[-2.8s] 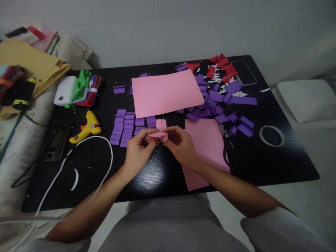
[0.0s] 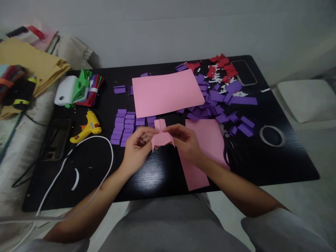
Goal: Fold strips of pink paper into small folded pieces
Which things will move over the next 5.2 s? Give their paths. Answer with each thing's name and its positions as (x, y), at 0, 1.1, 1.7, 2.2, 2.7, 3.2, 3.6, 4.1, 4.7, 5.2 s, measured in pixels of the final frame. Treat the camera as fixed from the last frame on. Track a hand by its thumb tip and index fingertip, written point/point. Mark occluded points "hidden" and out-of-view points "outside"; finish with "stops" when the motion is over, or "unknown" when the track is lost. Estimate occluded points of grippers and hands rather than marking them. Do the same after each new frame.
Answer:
left hand: (162, 139)/(158, 133) (160, 139)/(158, 132) (160, 139)/(159, 138) (159, 139)/(158, 140) (159, 140)/(160, 137) (159, 139)/(155, 133) (160, 139)/(160, 135) (159, 138)/(158, 136) (158, 139)/(159, 139) (160, 140)/(157, 132)
right hand: (165, 138)/(165, 132) (161, 138)/(164, 133) (161, 138)/(163, 139) (161, 138)/(164, 141) (160, 138)/(163, 140) (163, 138)/(166, 136) (162, 138)/(161, 137) (162, 139)/(161, 138) (161, 139)/(162, 137) (162, 138)/(169, 126)

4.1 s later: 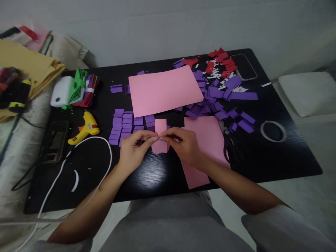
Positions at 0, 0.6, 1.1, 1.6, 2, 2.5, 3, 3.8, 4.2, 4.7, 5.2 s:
left hand: (157, 137)/(156, 135) (156, 138)/(157, 138) (158, 139)/(155, 131) (158, 139)/(152, 133) (156, 138)/(148, 135) (157, 137)/(147, 127) (158, 136)/(154, 132) (153, 134)/(148, 140) (156, 135)/(155, 139) (155, 134)/(154, 138) (157, 137)/(156, 140)
right hand: (160, 138)/(159, 137) (159, 138)/(160, 137) (160, 137)/(167, 124) (161, 137)/(168, 125) (160, 137)/(167, 124) (159, 137)/(161, 135) (160, 136)/(161, 137) (164, 131)/(166, 134) (159, 135)/(163, 135) (160, 134)/(164, 134) (158, 139)/(161, 137)

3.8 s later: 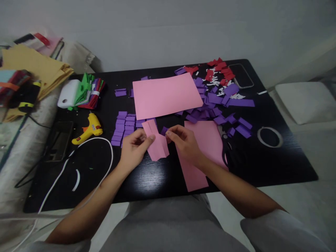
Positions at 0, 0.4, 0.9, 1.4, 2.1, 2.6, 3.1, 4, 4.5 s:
small folded pink paper strip: (155, 140) (161, 140) (162, 138) (163, 142) (162, 136) (157, 139) (157, 141) stops
left hand: (154, 136)/(150, 142) (157, 137)/(156, 141) (156, 136)/(155, 141) (158, 139)/(158, 143) (161, 142)/(155, 135) (155, 135)/(151, 133) (150, 134)/(152, 133) (156, 139)/(156, 140) (149, 132)/(147, 135)
right hand: (165, 133)/(167, 136) (161, 137)/(164, 138) (162, 136)/(165, 137) (159, 141)/(162, 140) (167, 133)/(173, 127) (163, 138)/(164, 134) (166, 136)/(164, 134) (160, 142)/(163, 133) (161, 140)/(162, 135)

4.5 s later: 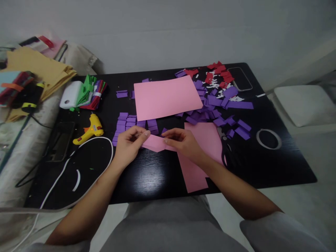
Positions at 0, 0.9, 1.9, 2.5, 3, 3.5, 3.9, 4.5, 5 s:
small folded pink paper strip: (156, 143) (159, 135) (159, 141) (159, 143) (159, 145) (156, 134) (163, 137) (161, 139) (162, 146)
left hand: (149, 133)/(147, 136) (160, 138)/(155, 140) (155, 138)/(156, 138) (157, 142)/(157, 139) (158, 143)/(159, 142) (151, 133)/(150, 133) (161, 141)/(156, 139) (161, 140)/(157, 138) (155, 140)/(158, 141)
right hand: (162, 141)/(162, 136) (161, 143)/(164, 132) (170, 135)/(166, 134) (161, 141)/(162, 140) (160, 143)/(160, 143) (178, 120)/(172, 127) (163, 138)/(167, 134) (161, 142)/(164, 136) (167, 138)/(165, 137)

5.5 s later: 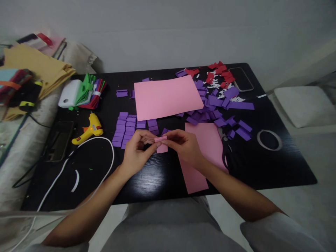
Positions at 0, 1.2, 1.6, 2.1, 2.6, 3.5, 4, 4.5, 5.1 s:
left hand: (160, 144)/(154, 138) (161, 142)/(160, 140) (161, 142)/(160, 140) (160, 142)/(161, 141) (158, 140)/(159, 140) (160, 140)/(159, 142) (159, 137)/(158, 140) (158, 136)/(158, 139) (153, 132)/(154, 141)
right hand: (161, 142)/(163, 137) (161, 141)/(161, 140) (163, 140)/(162, 140) (161, 141)/(162, 141) (161, 141)/(162, 141) (162, 140)/(161, 142) (163, 137)/(163, 139) stops

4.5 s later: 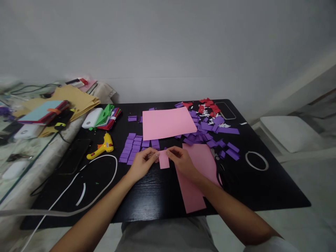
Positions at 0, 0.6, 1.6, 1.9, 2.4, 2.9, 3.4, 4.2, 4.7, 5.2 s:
small folded pink paper strip: (164, 159) (161, 158) (159, 156) (159, 155) (157, 155) (152, 156) (151, 152) (151, 152) (151, 152) hidden
black-handled scissors: (218, 166) (218, 166) (218, 166) (218, 166) (215, 164) (212, 160) (163, 145) (153, 151) stops
left hand: (160, 153)/(159, 156) (156, 149)/(157, 158) (161, 157)/(161, 154) (158, 153)/(158, 155) (159, 153)/(159, 151) (154, 151)/(156, 151) (164, 160)/(165, 165) (147, 166)/(156, 171) (144, 162)/(159, 177) (155, 169)/(162, 171)
right hand: (165, 151)/(165, 153) (164, 153)/(163, 152) (161, 157)/(162, 154) (161, 159)/(160, 153) (208, 156)/(211, 155) (213, 165)/(212, 158) (166, 145)/(161, 141) (159, 134)/(155, 137) (159, 133)/(154, 135) (159, 132)/(155, 134)

